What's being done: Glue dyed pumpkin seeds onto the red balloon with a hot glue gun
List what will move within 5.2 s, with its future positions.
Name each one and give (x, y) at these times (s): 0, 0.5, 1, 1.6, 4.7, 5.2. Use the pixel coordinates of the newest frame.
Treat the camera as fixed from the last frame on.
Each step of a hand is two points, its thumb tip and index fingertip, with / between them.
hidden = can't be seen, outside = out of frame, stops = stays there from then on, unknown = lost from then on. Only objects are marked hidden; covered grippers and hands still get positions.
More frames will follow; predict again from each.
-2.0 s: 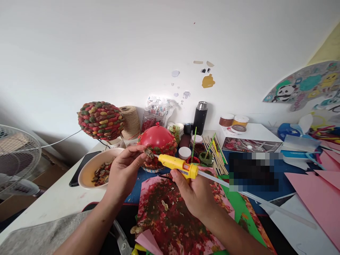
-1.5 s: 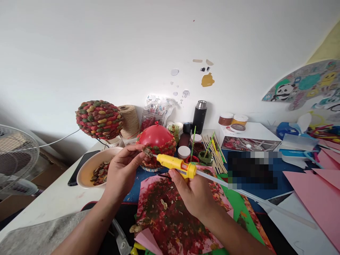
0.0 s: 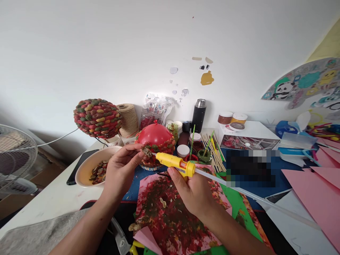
long translucent glue stick: (255, 197) (256, 197) (256, 198) (255, 198) (301, 243) (288, 249)
left hand: (144, 153)/(142, 148) (144, 153)/(142, 148) (145, 154)/(142, 148) (146, 154)/(144, 148) outside/(292, 229) outside/(278, 225)

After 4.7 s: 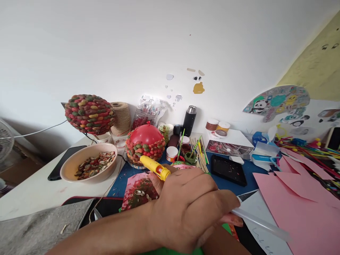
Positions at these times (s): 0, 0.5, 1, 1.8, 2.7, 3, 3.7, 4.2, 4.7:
yellow hot glue gun: hidden hidden hidden (165, 163) (149, 149) (151, 152) stops
long translucent glue stick: (239, 212) (233, 218) (228, 200) (223, 183) (198, 169) (201, 175) (203, 181) (199, 170) (200, 166)
left hand: (236, 223)/(238, 205) (222, 221)/(231, 205) (199, 246)/(208, 241) (169, 177)/(168, 170) (156, 162)/(154, 169) (158, 164)/(158, 175) (157, 161)/(151, 151) (157, 161)/(151, 155) (157, 162)/(153, 161)

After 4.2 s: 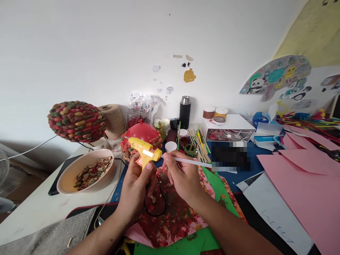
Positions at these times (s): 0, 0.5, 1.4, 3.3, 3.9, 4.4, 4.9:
yellow hot glue gun: (146, 152) (147, 152) (147, 152) hidden (143, 153) (164, 159) (170, 152)
long translucent glue stick: (198, 163) (199, 159) (200, 162) hidden (194, 184) (204, 205) (218, 198)
left hand: (153, 161)/(147, 154) (153, 161)/(150, 161) (154, 162)/(150, 160) unknown
right hand: (165, 153)/(164, 169) (167, 150)/(168, 170) (166, 152)/(167, 171) (155, 165)/(154, 180) (150, 166)/(150, 165) (148, 171)/(145, 169) (156, 161)/(154, 156)

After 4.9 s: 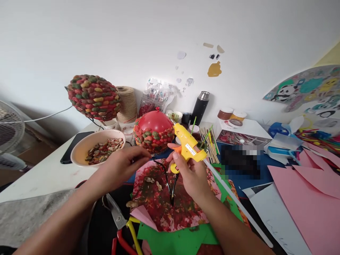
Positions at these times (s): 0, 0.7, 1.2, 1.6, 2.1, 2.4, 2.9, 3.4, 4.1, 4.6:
yellow hot glue gun: (188, 145) (175, 151) (182, 150) (187, 148) (183, 148) (187, 147) (184, 148) (178, 151) (175, 154) (178, 153)
long translucent glue stick: (236, 200) (239, 202) (241, 196) (242, 191) (246, 188) (246, 180) (242, 177) (238, 176) (240, 187) (242, 189)
small green-dyed shell: hidden hidden (170, 152) (170, 153) (169, 155) (163, 149) (154, 140) (154, 141) (146, 136) (150, 139)
left hand: (148, 158)/(149, 160) (147, 179)/(148, 183) (175, 154)/(166, 156) (177, 155)/(171, 158) (170, 156)/(168, 154) (163, 150)/(164, 150) (156, 140)/(153, 141) (154, 142)/(153, 142) (147, 139)/(146, 137) (152, 142)/(151, 140)
right hand: (174, 152)/(169, 147) (164, 160)/(158, 155) unknown

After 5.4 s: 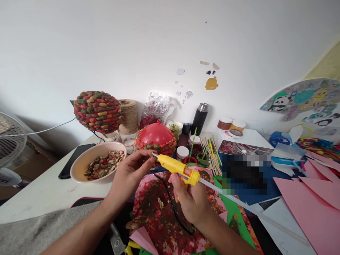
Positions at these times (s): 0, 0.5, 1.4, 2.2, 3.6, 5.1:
left hand: (158, 158)/(155, 155) (159, 158)/(156, 156) (158, 158)/(155, 156) (158, 159)/(156, 157) (155, 156)/(153, 154) (150, 156)/(148, 153)

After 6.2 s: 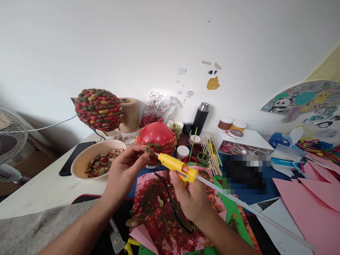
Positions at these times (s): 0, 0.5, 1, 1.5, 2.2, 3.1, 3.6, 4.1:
right hand: (171, 171)/(176, 190) (171, 171)/(175, 188) (170, 172)/(171, 185) (169, 172)/(169, 185) (168, 173)/(164, 179) (169, 173)/(165, 180) (169, 173)/(167, 182) (170, 173)/(169, 184)

